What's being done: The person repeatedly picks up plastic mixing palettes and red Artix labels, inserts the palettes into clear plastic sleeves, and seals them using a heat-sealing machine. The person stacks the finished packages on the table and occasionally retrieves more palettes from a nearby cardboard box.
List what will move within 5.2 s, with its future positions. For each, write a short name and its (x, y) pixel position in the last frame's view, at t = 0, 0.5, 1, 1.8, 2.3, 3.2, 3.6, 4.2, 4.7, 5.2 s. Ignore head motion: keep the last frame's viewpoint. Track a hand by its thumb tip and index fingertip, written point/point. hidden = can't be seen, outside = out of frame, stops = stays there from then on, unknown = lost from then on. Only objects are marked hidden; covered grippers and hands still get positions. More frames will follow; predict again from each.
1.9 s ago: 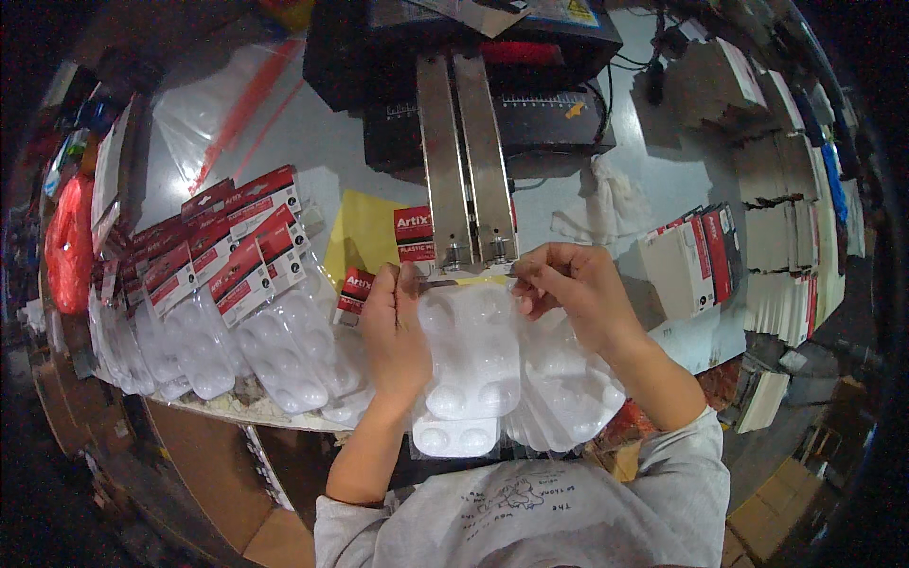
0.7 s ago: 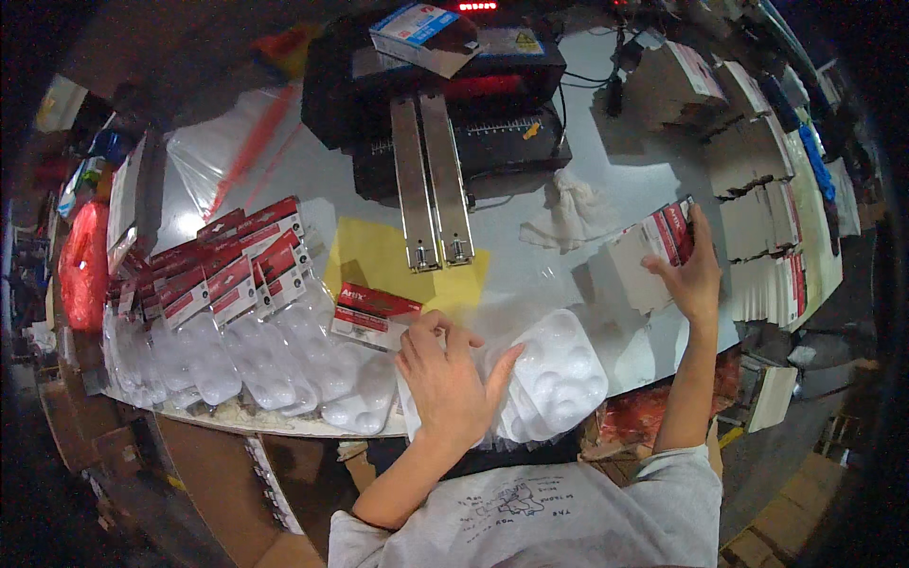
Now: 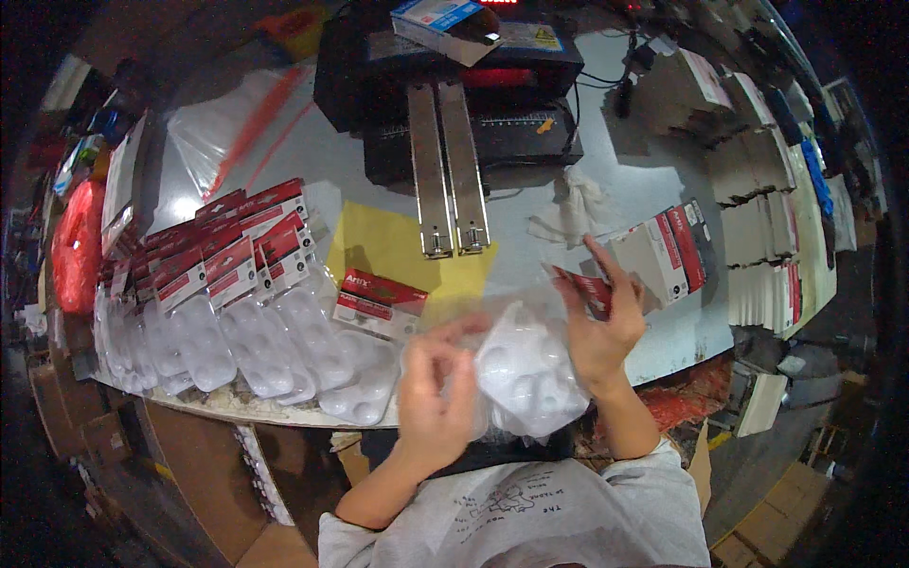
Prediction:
white palette in clear sleeve: (523, 372) (480, 421) (468, 399) (457, 398) (457, 335) (287, 345) stops
red Artix label: (589, 291) (520, 329) (479, 316) (454, 304) (405, 238) (248, 278) stops
white palette in clear sleeve: hidden hidden hidden hidden (445, 424) (451, 390) (493, 417) (467, 405) (466, 369) (422, 350)
red Artix label: hidden hidden hidden hidden hidden (673, 241) (569, 331) (484, 325) (447, 273) (391, 255)
left hand: (473, 355)/(457, 345) (468, 374)/(472, 377) (425, 347)/(435, 352) (408, 342)/(421, 353) (397, 273)/(401, 297) (495, 344)/(472, 337) (463, 374)/(475, 369) (429, 352)/(433, 352) (398, 302)/(406, 315) (349, 279)/(354, 289)
right hand: (564, 281)/(594, 246) (512, 325)/(525, 314) (529, 322)/(540, 311) (513, 337)/(509, 353) (503, 255)/(491, 266) (654, 249)/(702, 214) (563, 331)/(569, 295) (510, 330)/(522, 308) (508, 285)/(506, 303) (600, 240)/(589, 249)

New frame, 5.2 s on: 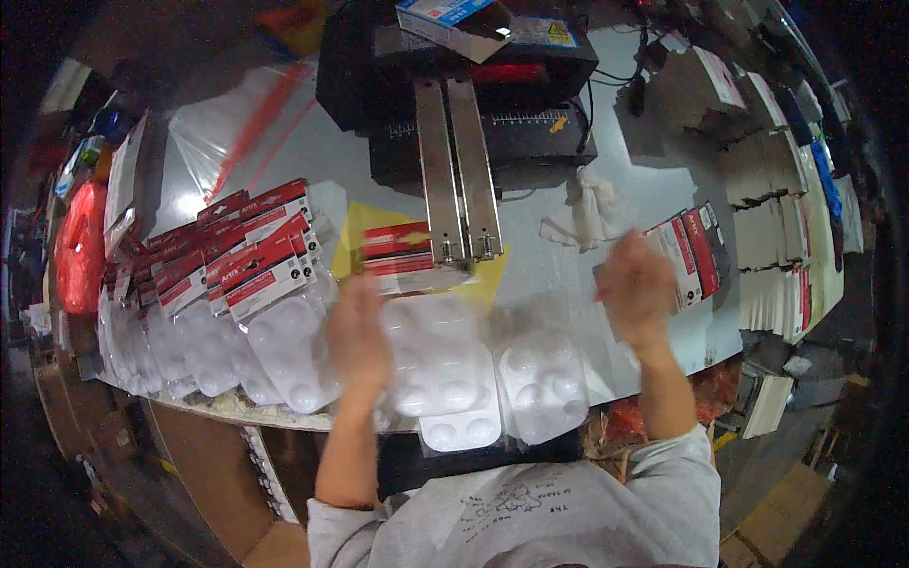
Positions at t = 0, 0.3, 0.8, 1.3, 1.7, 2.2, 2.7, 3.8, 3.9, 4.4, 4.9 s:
white palette in clear sleeve: (430, 355) (350, 344) (350, 344) (350, 344) (350, 344) (350, 344) (350, 344) hidden hidden hidden hidden
red Artix label: (399, 258) (325, 264) (325, 264) (325, 264) (325, 264) (325, 264) (325, 264) hidden hidden hidden hidden
white palette in clear sleeve: (541, 383) (541, 383) (522, 382) (496, 424) (497, 418) (474, 401) (465, 344) (257, 324) (245, 316) (253, 315) (285, 312)
red Artix label: hidden (687, 238) (698, 245) (526, 343) (524, 344) (469, 310) (412, 242) (256, 248) (240, 239) (254, 242) (300, 233)
red Artix label: hidden hidden hidden hidden hidden hidden hidden (695, 236) (695, 236) (697, 236) (701, 259)
left hand: (356, 284)/(361, 293) (430, 353)/(401, 337) (467, 361)/(454, 357) (469, 378)/(473, 379) (468, 374)/(469, 378) (412, 349)/(424, 358) (401, 276)/(409, 290) (270, 311)/(251, 265) (255, 300)/(238, 257) (271, 303)/(249, 269) (367, 395)/(361, 399)
right hand: (614, 244)/(602, 253) (677, 242)/(722, 216) (670, 249)/(704, 228) (517, 365)/(530, 342) (511, 369)/(519, 333) (540, 347)/(536, 352) (516, 272)/(506, 277) (667, 240)/(713, 217) (667, 238)/(714, 214) (668, 237)/(710, 213) (683, 245)/(709, 227)

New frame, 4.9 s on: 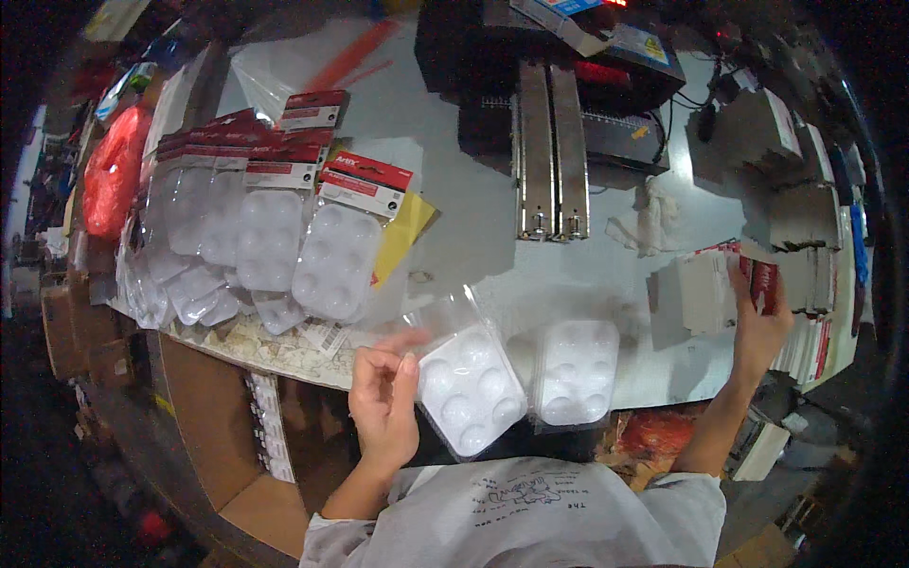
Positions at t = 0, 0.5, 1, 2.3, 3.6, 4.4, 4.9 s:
white palette in clear sleeve: (469, 388) (528, 407) (515, 393) (388, 310) (388, 310) (388, 310) hidden
red Artix label: (756, 281) (590, 317) (541, 295) (429, 230) stops
white palette in clear sleeve: hidden hidden hidden (476, 379) (505, 387) (512, 326) (350, 294)
red Artix label: hidden hidden hidden (735, 270) (559, 281) (502, 206) (364, 215)
left hand: (415, 358)/(406, 362) (529, 348)/(525, 345) (484, 324)/(490, 330) (425, 347)/(397, 350) (481, 315)/(480, 322) (472, 241)/(474, 255) (372, 283)/(354, 241)
right hand: (731, 271)/(755, 259) (574, 343)/(590, 318) (594, 332)/(590, 329) (714, 271)/(758, 252) (586, 335)/(583, 334) (584, 260)/(576, 272) (741, 272)/(768, 256)

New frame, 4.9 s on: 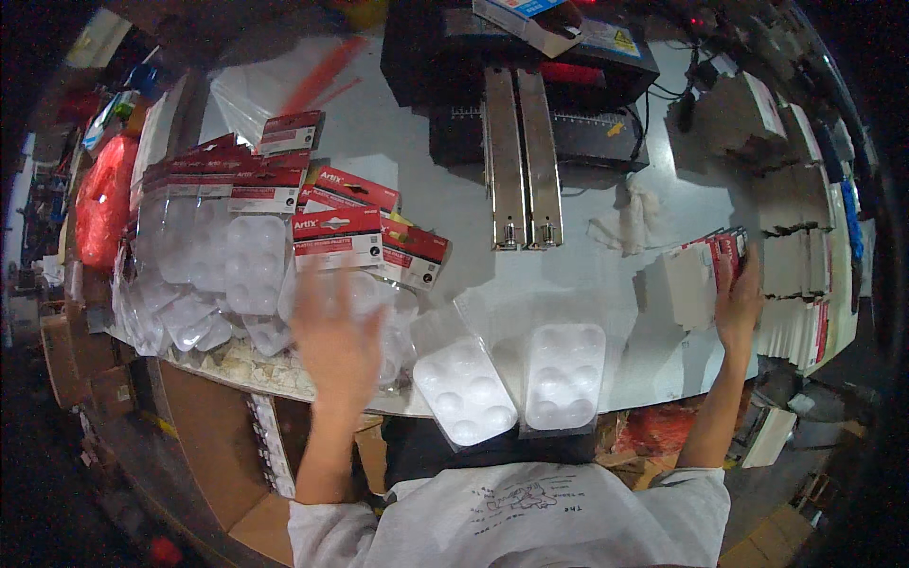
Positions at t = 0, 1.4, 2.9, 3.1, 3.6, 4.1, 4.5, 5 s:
red Artix label: (338, 239) (319, 236) stops
white palette in clear sleeve: (463, 390) (518, 403) (384, 361) stops
red Artix label: (726, 261) (544, 331) (395, 279) stops
white palette in clear sleeve: hidden hidden (469, 388) (469, 388) (490, 398) (516, 411) (515, 405) (508, 397)
red Artix label: hidden hidden hidden (721, 264) (713, 309) (559, 334) (551, 333) (536, 313)
left hand: (356, 302)/(336, 262) (503, 356)/(499, 359) (331, 336)/(307, 337) (435, 366)/(410, 363) (462, 355)/(468, 344) (501, 360)/(502, 364) (501, 355)/(500, 355) (473, 338)/(475, 342)
right hand: (731, 262)/(758, 243) (532, 347)/(541, 320) (730, 275)/(758, 256) (708, 268)/(752, 245) (688, 304)/(708, 272) (552, 327)/(553, 309) (556, 313)/(559, 307) (604, 254)/(592, 266)

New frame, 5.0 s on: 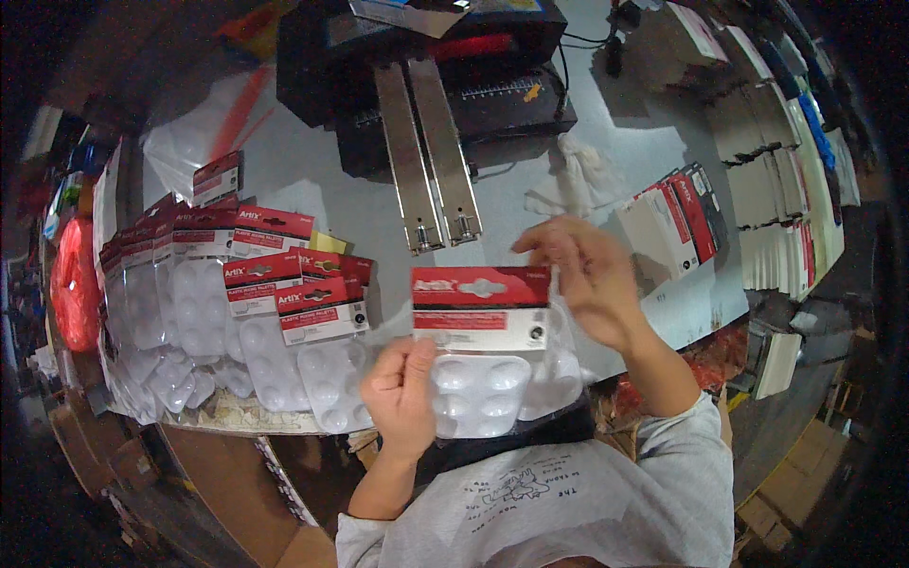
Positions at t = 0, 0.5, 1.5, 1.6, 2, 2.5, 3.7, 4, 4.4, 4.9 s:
white palette in clear sleeve: (477, 395) (463, 398) (330, 344) stops
red Artix label: (480, 307) (454, 308) (306, 269) stops
white palette in clear sleeve: hidden hidden (459, 387) (443, 381) (499, 396) (499, 401) (457, 323) (449, 337) (244, 385) (244, 385)
red Artix label: hidden hidden (685, 205) (682, 205) (697, 240) (511, 328) (393, 229) (391, 236) (225, 315) (225, 315)
left hand: (424, 345)/(430, 347) (400, 346)/(414, 346) (457, 341)/(425, 328) (496, 334)/(473, 325) (466, 348)/(464, 333) (477, 357)/(475, 357) (385, 264)/(398, 276) (362, 280)/(372, 280) (425, 363)/(399, 333) (413, 365)/(389, 363)
right hand: (536, 231)/(530, 244) (528, 330)/(525, 338) (662, 216)/(711, 180) (655, 218)/(706, 181) (658, 229)/(687, 202) (506, 324)/(512, 301) (506, 240)/(497, 249) (543, 228)/(545, 209) (648, 216)/(698, 178) (654, 212)/(700, 176)

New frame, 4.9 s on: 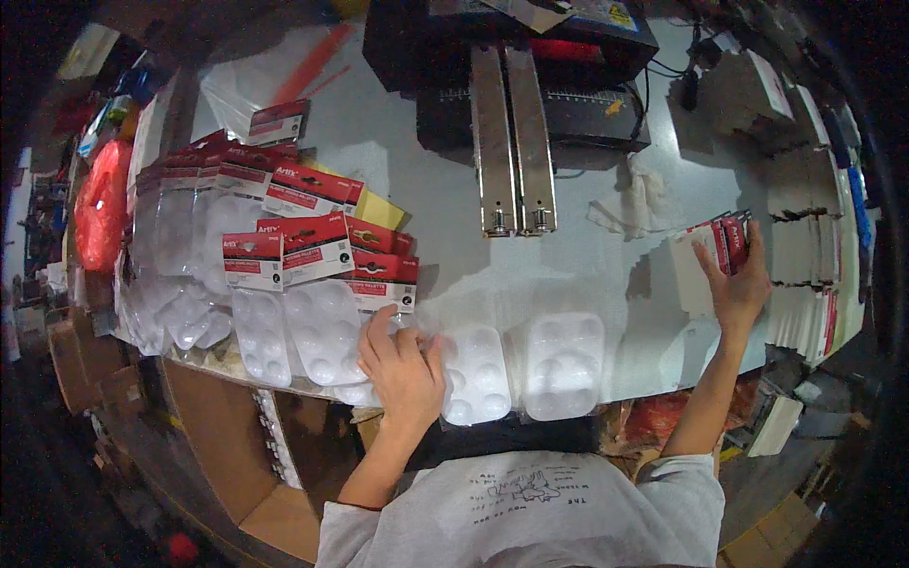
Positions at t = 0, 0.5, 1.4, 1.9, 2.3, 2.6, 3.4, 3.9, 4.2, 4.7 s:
white palette in clear sleeve: (474, 373) (512, 399) (523, 394) (499, 372) (502, 324) (497, 323) (379, 310) stops
red Artix label: (729, 244) (590, 313) (553, 327) (499, 280) (458, 215) (455, 211) (349, 228) stops
white palette in clear sleeve: (564, 365) (564, 365) (564, 365) (564, 365) (564, 365) (564, 365) (559, 370) (544, 393) (523, 395) (520, 390)
red Artix label: hidden hidden hidden hidden hidden hidden (729, 249) (725, 252) (726, 303) (552, 330)
left hand: (442, 347)/(418, 341) (494, 351)/(503, 341) (499, 348)/(497, 345) (449, 304)/(456, 314) (442, 251)/(450, 271) (422, 248)/(430, 262) (506, 326)/(492, 331) (494, 336)/(495, 330) (501, 351)/(513, 333) (509, 348)/(504, 347)
right hand: (701, 248)/(749, 224) (564, 340)/(586, 278) (561, 295)/(550, 289) (560, 314)/(555, 326) (562, 251)/(555, 263) (621, 242)/(606, 257) (702, 257)/(757, 237) (698, 255)/(745, 239) (695, 306)/(725, 258) (541, 341)/(566, 314)

